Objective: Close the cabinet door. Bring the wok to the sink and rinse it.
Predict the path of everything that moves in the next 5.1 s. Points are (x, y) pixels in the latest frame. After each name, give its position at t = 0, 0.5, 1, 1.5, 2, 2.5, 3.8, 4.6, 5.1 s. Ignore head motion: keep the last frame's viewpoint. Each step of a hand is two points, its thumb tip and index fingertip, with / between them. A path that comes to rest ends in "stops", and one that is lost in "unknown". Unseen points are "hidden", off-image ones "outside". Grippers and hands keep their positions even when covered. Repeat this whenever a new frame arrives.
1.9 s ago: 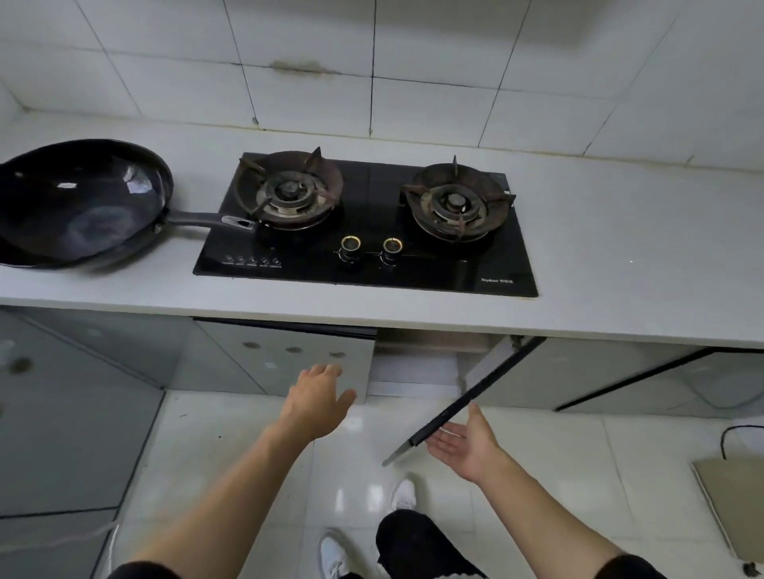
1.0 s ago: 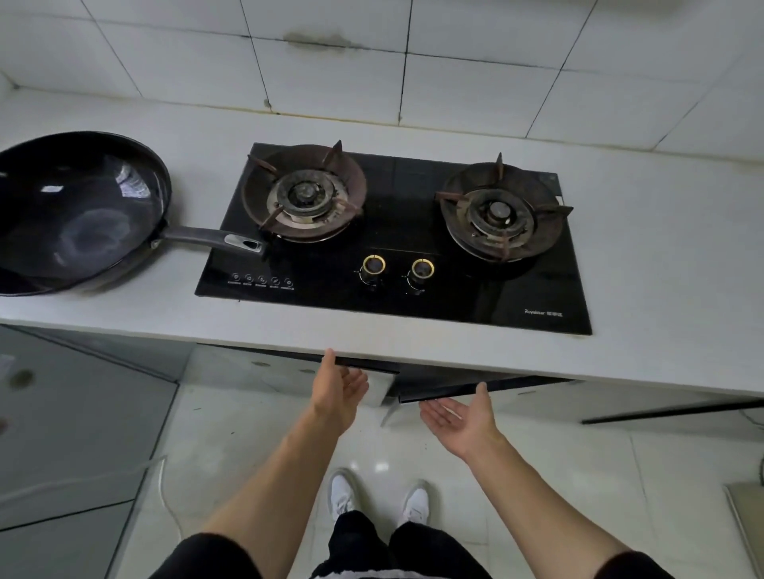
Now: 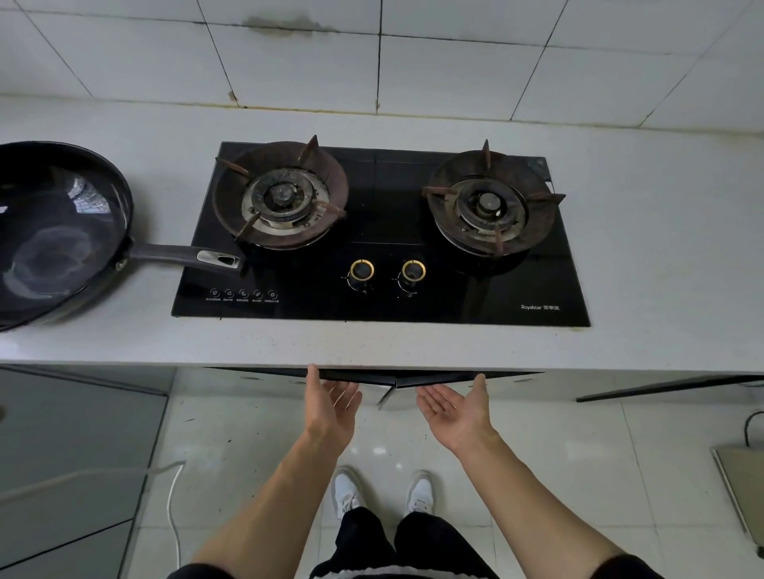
grey cabinet door with black edge: (460, 382) (468, 386) (467, 403) (467, 403) (467, 403) (467, 403) hidden hidden hidden
grey cabinet door with black edge: (296, 381) (292, 380) (309, 372) (309, 372) (309, 372) (309, 372) (309, 372) hidden hidden
black wok with long handle: (50, 234) (50, 234) (50, 234) (50, 234) (50, 234) (50, 234) (50, 234) (38, 255) (49, 261)
left hand: (318, 364)/(342, 379) (316, 353)/(353, 369) (357, 319)/(355, 335) (307, 277)/(281, 246) (218, 363)/(170, 336) outside outside outside outside
right hand: (473, 372)/(428, 387) (474, 357)/(427, 369) (466, 303)/(431, 325) (420, 266)/(433, 234) (332, 292)/(336, 245) (129, 339)/(137, 279) (116, 262)/(99, 203) (131, 259)/(109, 226) (136, 244)/(111, 220)

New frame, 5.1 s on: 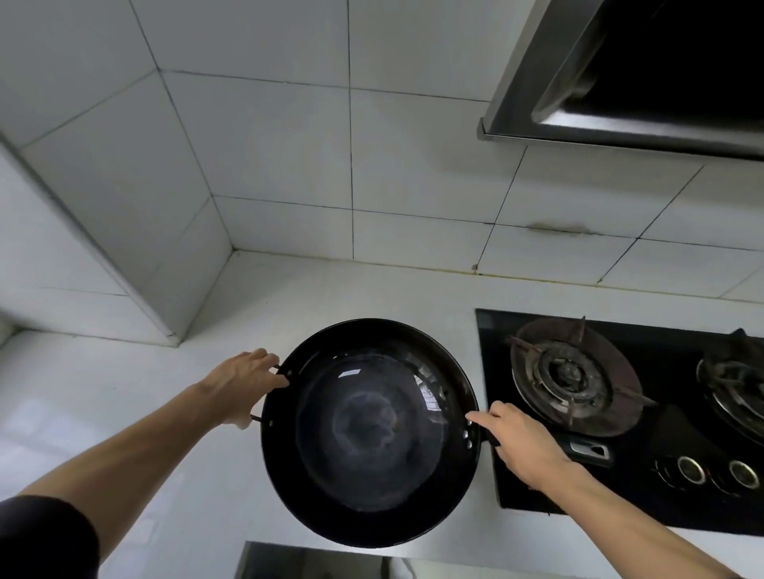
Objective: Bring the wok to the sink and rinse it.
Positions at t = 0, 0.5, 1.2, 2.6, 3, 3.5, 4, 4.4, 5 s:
black wok with long handle: (371, 432) (290, 475) outside outside outside outside outside outside outside
left hand: (244, 419)/(288, 382) outside/(156, 498) outside unknown
right hand: (502, 437)/(467, 407) (414, 387)/(368, 384) (172, 537)/outside outside outside outside outside outside outside

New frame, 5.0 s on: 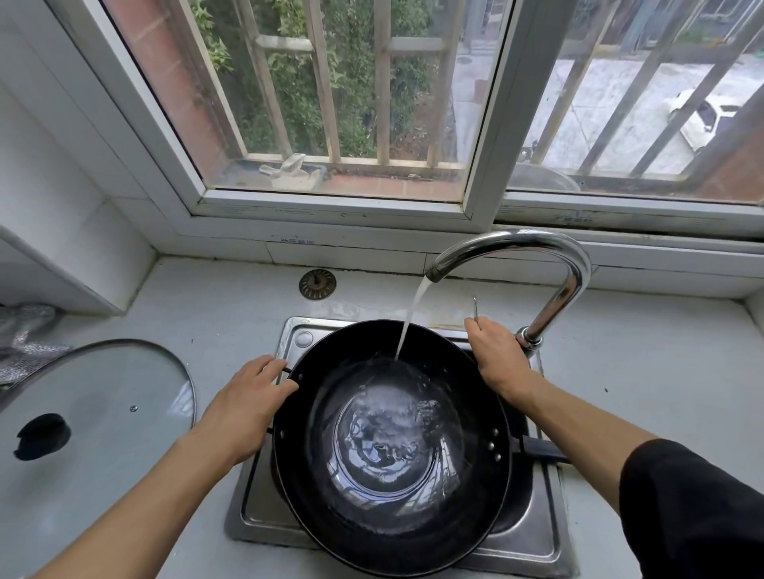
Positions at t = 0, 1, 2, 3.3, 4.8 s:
black wok with long handle: (392, 448) (391, 446) (392, 445) (455, 458) (464, 437)
left hand: (260, 413)/(301, 372) (269, 437)/(291, 393) (258, 412)/(289, 390) (315, 418)/(362, 390) (354, 383)/(390, 355)
right hand: (488, 348)/(471, 334) (522, 477)/(500, 415) (535, 474)/(504, 430) (688, 513)/(620, 455) outside/(640, 508)

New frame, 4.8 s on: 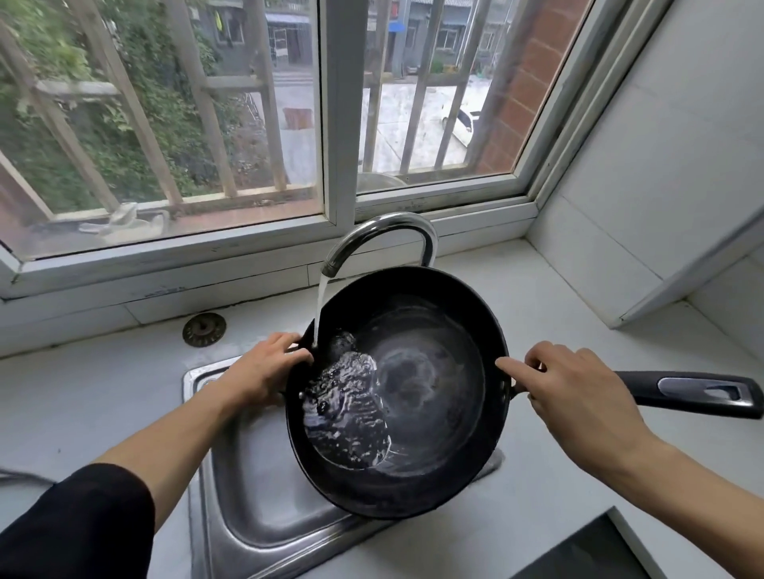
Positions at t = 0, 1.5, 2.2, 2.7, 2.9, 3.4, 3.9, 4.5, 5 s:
black wok with long handle: (398, 392) (294, 354) (224, 366) (225, 407) (239, 432) (282, 463) (317, 449) (346, 440) (355, 443)
left hand: (285, 400)/(310, 360) (130, 433)/(158, 371) (18, 475)/(52, 394) outside/(53, 433) (45, 535)/(102, 439) (96, 554)/(152, 471) (159, 543)/(201, 467) (191, 522)/(232, 457) (193, 506)/(235, 445)
right hand: (571, 416)/(516, 371) (433, 348)/(405, 328) (372, 350)/(345, 330) (372, 365)/(344, 347) (384, 374)/(353, 356) (409, 387)/(378, 369) (437, 354)/(404, 347) (476, 360)/(438, 351) (480, 376)/(445, 360)

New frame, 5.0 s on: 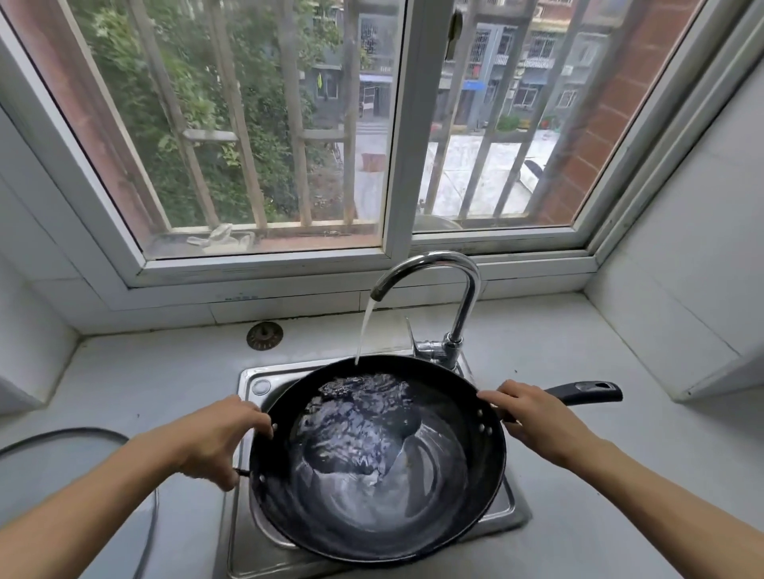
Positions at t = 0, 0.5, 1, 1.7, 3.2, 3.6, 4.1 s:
black wok with long handle: (377, 458) (377, 490) (377, 494) (351, 474) (348, 399) (353, 392) (381, 383)
left hand: (231, 482)/(273, 437) (216, 513)/(266, 503) (215, 528)/(257, 519) (210, 520)/(239, 433) (250, 406)/(235, 400) (254, 405)/(241, 397) (285, 383)/(275, 370)
right hand: (510, 419)/(475, 396) (515, 431)/(483, 425) (513, 419)/(483, 416) (485, 423)/(444, 385) (456, 400)/(451, 384) (464, 412)/(458, 395) (482, 420)/(481, 403)

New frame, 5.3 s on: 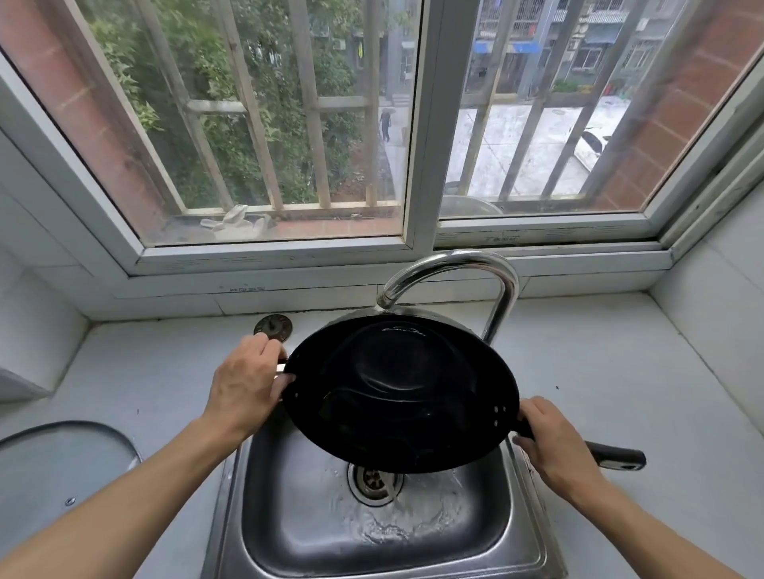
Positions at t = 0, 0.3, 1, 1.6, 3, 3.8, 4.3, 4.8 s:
black wok with long handle: (400, 392) (367, 391) (321, 393) (310, 394) (349, 440) (360, 465) stops
left hand: (288, 385)/(277, 368) (253, 408)/(239, 395) (212, 437)/(195, 429) (208, 454)/(191, 443) (226, 424)/(224, 418) (248, 430)/(242, 423) (257, 435)/(259, 402) (202, 472)/(239, 457)
right hand: (516, 445)/(515, 426) (496, 426)/(490, 408) (457, 388)/(450, 369) (452, 360)/(440, 352) (488, 404)/(475, 385) (492, 441)/(481, 432) (491, 448)/(467, 409) (505, 448)/(475, 419)

